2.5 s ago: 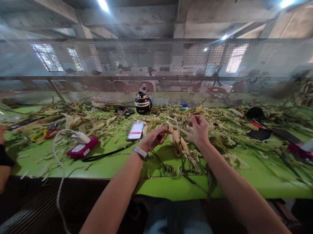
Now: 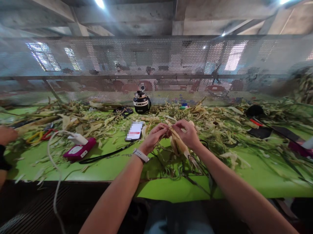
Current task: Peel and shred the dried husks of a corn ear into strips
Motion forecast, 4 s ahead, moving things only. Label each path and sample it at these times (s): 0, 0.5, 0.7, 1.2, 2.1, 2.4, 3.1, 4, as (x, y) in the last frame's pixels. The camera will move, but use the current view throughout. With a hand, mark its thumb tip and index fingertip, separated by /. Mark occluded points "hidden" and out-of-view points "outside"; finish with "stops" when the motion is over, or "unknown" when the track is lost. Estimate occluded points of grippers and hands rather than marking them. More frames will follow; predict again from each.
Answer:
left hand: (169, 129)/(168, 129) (169, 130)/(168, 127) (169, 131)/(167, 129) (165, 126)/(160, 121) (161, 136)/(162, 134) (162, 133)/(164, 136) (162, 130)/(164, 130) (163, 128)/(162, 128)
right hand: (173, 127)/(173, 129) (175, 125)/(176, 127) (175, 125)/(176, 127) (171, 131)/(170, 131) (194, 111)/(194, 112) (187, 125)/(186, 124) (192, 111)/(192, 112) (205, 94)/(206, 92)

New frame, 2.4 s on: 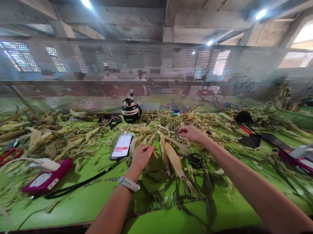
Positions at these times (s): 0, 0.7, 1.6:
left hand: (152, 147)/(156, 150) (153, 145)/(155, 145) (153, 144)/(153, 143)
right hand: (180, 136)/(178, 136) (184, 121)/(185, 122) (197, 105)/(198, 102)

